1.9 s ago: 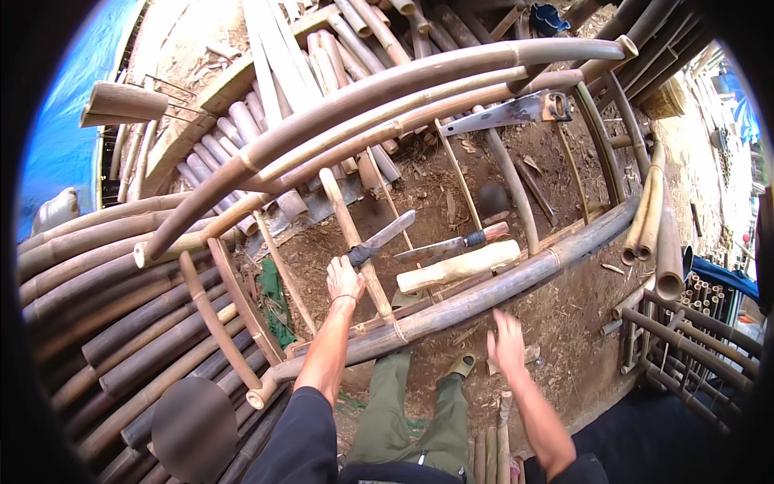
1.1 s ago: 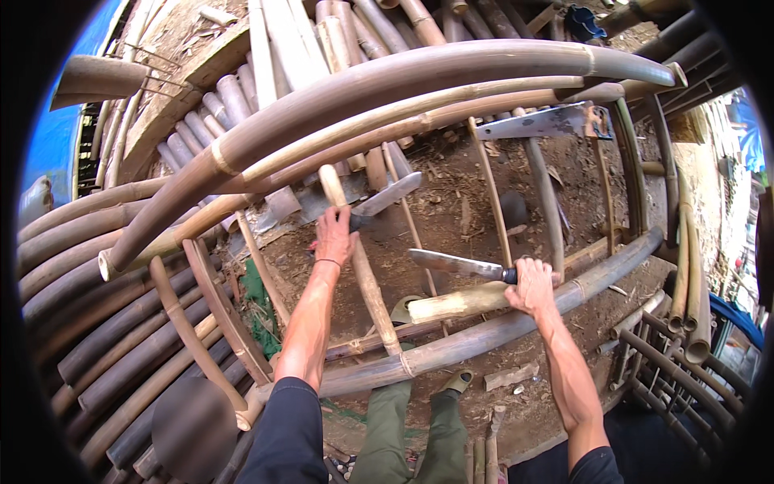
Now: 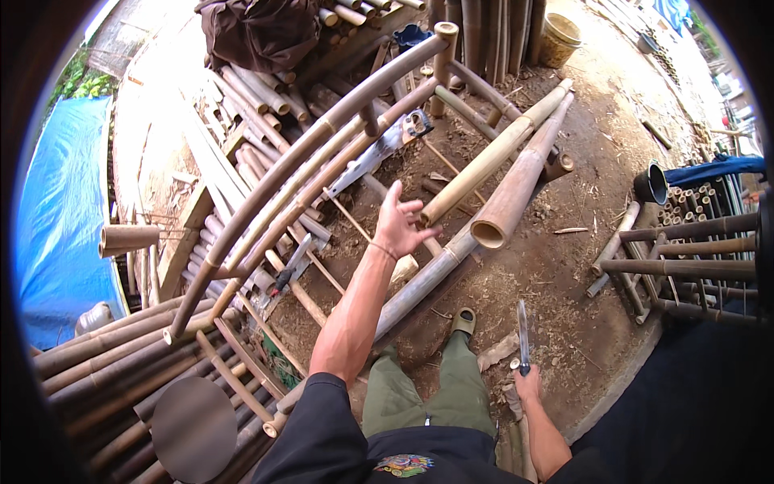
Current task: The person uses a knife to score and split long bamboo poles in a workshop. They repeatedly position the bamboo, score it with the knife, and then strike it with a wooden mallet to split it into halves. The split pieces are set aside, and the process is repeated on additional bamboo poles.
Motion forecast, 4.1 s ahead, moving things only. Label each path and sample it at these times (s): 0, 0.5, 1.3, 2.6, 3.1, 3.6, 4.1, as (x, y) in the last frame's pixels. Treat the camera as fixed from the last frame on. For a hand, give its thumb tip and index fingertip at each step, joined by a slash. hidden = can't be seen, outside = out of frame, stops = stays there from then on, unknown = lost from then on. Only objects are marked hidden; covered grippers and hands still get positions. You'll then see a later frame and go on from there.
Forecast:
knife with black and red wrapped handle: (290, 265) (290, 265) (353, 283) (385, 251) (454, 276) (459, 354) (481, 412)
machete with wooden handle: (524, 351) (406, 241) (388, 221) stops
long thick gray-brown bamboo pole: (417, 288) (417, 288) (417, 288) (411, 301) (416, 300) (445, 333) (430, 424)
pair of slim yellowish bamboo poles: (490, 160) (465, 128) stops
left hand: (394, 181)/(414, 207) (312, 323)/(300, 322) (372, 339)/(358, 313) (385, 343)/(371, 319) (343, 376)/(333, 352) (351, 469)/(327, 434) (337, 478)/(341, 454)
right hand: (514, 373)/(526, 370) (430, 252)/(424, 238) (361, 312)/(366, 306) (430, 246)/(417, 234) (469, 300)/(479, 301) (450, 344)/(443, 342) (458, 405)/(461, 401)

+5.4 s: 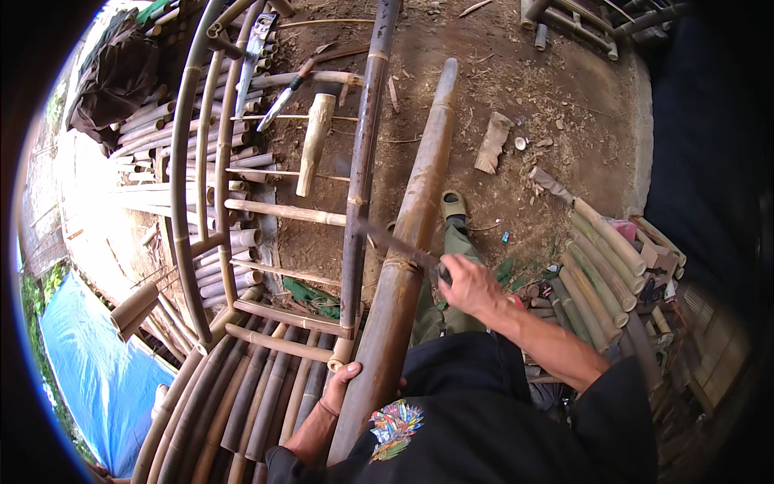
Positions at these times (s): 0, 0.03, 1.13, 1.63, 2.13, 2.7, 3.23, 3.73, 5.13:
knife with black and red wrapped handle: (411, 253) (410, 249) (374, 322) (385, 290) (381, 302) (397, 275) (404, 244) (390, 229) (360, 280)
long thick gray-brown bamboo pole: (405, 252) (404, 254) (396, 253) (397, 255) (395, 255) (389, 257) (382, 256) (370, 256) (360, 249)
left hand: (353, 364)/(396, 366) (353, 366)/(396, 367) (346, 357)/(390, 358) (342, 354)/(389, 358) (338, 347)/(385, 355) (334, 343)/(386, 353) (333, 344)/(376, 353) (319, 341)/(360, 347) (311, 337)/(358, 346)
right hand: (439, 282)/(443, 266) (435, 293)/(438, 276) (421, 312)/(423, 295) (426, 292)/(430, 278) (424, 291)/(427, 280) (424, 287)/(425, 275) (419, 287)/(420, 272) (407, 274)/(409, 266) (402, 283)/(398, 271)

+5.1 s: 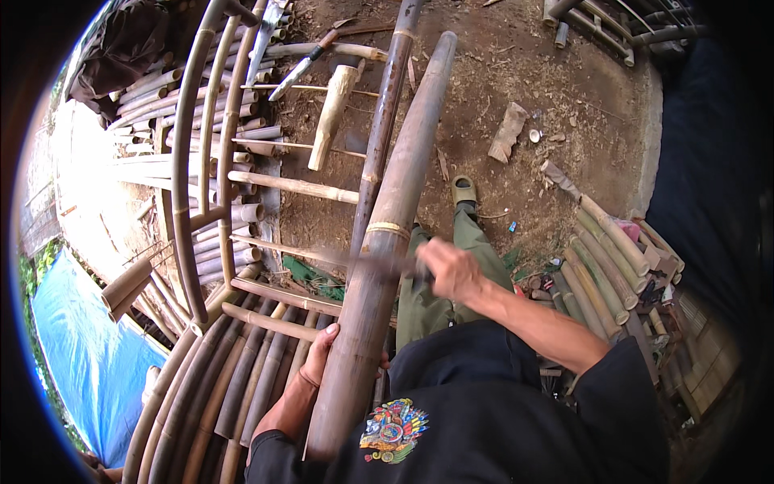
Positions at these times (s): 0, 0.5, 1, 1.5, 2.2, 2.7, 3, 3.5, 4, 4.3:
knife with black and red wrapped handle: (385, 263) (394, 256) (417, 255) (420, 246) (376, 285) (367, 277) (397, 234) (488, 108) (440, 127) (439, 114)
long thick gray-brown bamboo pole: (388, 230) (389, 228) (391, 227) (390, 226) (390, 227) (384, 224) (378, 225) (397, 173) (437, 125) (439, 129)
left hand: (331, 322)/(379, 333) (329, 329)/(379, 339) (326, 329)/(381, 339) (334, 325)/(387, 336) (340, 329)/(392, 337) (327, 324)/(382, 334) (324, 324)/(377, 337) (349, 241)/(401, 259) (447, 265)/(382, 239) (449, 262)/(384, 239)
right hand: (429, 268)/(426, 256) (430, 262)/(429, 249) (429, 260)/(426, 247) (431, 255)/(430, 244) (423, 263)/(423, 253) (416, 262)/(415, 250) (416, 249)/(417, 237) (484, 129)/(491, 134) (473, 128)/(472, 120) (471, 118)/(470, 112)

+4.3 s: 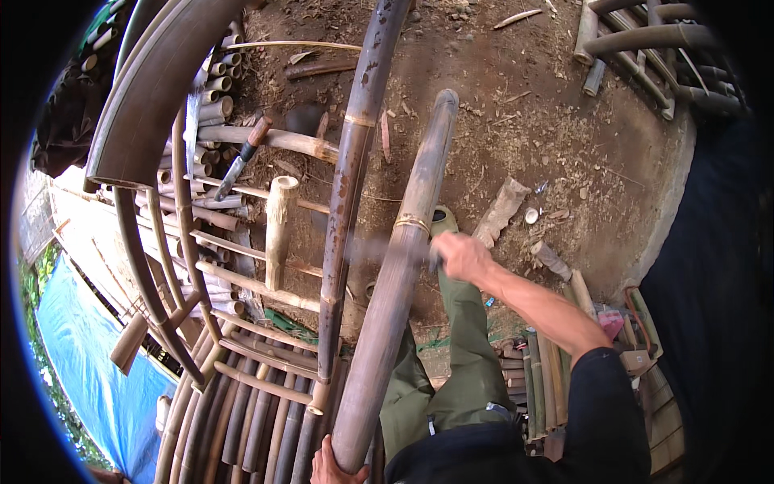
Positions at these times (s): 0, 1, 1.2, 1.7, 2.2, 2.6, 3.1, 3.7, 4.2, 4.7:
knife with black and red wrapped handle: (399, 250) (426, 196) (413, 202) (423, 192) (416, 199) (383, 265) (443, 222) (408, 270) (397, 282) (395, 287)
long thick gray-brown bamboo pole: (395, 278) (396, 277) (395, 272) (394, 271) (395, 267) (390, 272) (415, 295) (407, 293) (403, 291) (396, 293)
left hand: (368, 469)/(323, 439) (371, 482)/(348, 444) (370, 482)/(355, 447) (358, 480)/(359, 452) (357, 470)/(365, 444) (380, 408)/(371, 373) (388, 430)/(384, 397) (365, 424)/(384, 409) (355, 408)/(384, 407) (351, 412)/(368, 397)
right hand: (439, 257)/(440, 246) (442, 238)/(443, 227) (438, 235)/(438, 225) (441, 235)/(441, 225) (442, 236)/(439, 224) (427, 274)/(428, 259) (459, 265)/(463, 257) (447, 272)/(448, 259) (441, 271)/(443, 259) (442, 270)/(441, 258)

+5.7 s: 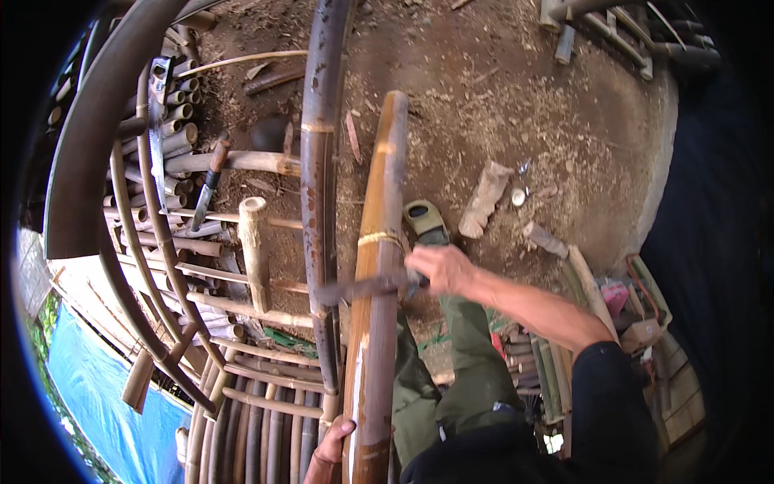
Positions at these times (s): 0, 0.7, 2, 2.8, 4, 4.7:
knife with black and red wrapped handle: (375, 286) (363, 279) (227, 168) (198, 187) stops
machete with wooden handle: (210, 184) (210, 184) (210, 184) (209, 206) (340, 90) (91, 88)
long thick gray-brown bamboo pole: (375, 296) (364, 291) (300, 343) (299, 312) (282, 230) (289, 215)
left hand: (347, 424)/(377, 414) (334, 425)/(379, 417) (338, 419)/(309, 395) (319, 356)/(288, 335) (299, 298)/(266, 277) (312, 253)/(271, 231)
right hand: (417, 265)/(415, 254) (405, 271)/(405, 254) (268, 178)/(236, 154) (215, 184)/(200, 175) (309, 112)/(322, 130) (83, 148)/(102, 129)

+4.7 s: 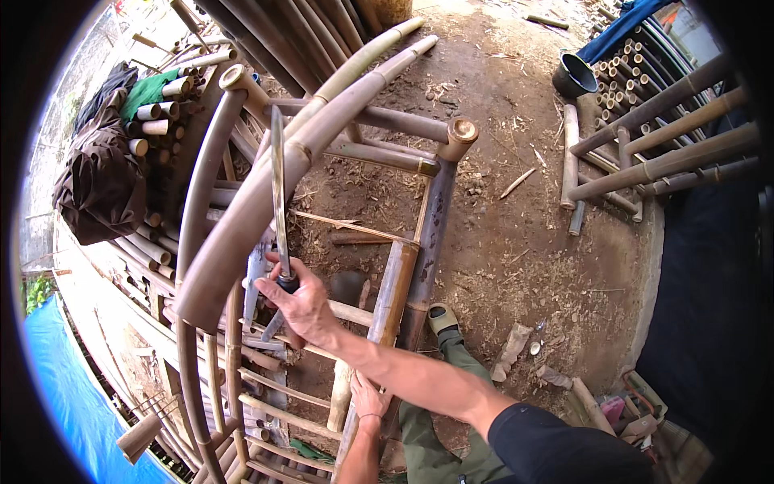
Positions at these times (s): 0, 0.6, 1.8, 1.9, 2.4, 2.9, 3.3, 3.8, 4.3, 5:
machete with wooden handle: (281, 224) (419, 239) (410, 261) (424, 211) (415, 234) (408, 260) (438, 218) (411, 246) (409, 251) (418, 227)
long thick gray-brown bamboo pole: (375, 357) (373, 356) (381, 331) (380, 331) (381, 330) (379, 326) (383, 329) (383, 329) (380, 334) (382, 328)
left hand: (391, 386)/(359, 367) (385, 371)/(360, 357) (401, 340)/(367, 314) (399, 338)/(368, 314) (396, 337)/(372, 312) (399, 338)/(365, 312) (395, 334)/(371, 313) (393, 340)/(363, 313) (392, 343)/(367, 319) (396, 327)/(368, 304)
right hand: (267, 279)/(276, 264) (432, 257)/(450, 250) (420, 262)/(443, 254) (424, 238)/(449, 240) (426, 252)/(448, 243) (422, 258)/(443, 249) (430, 236)/(452, 235) (427, 247)/(449, 246) (423, 252)/(444, 245) (427, 247)/(448, 241)

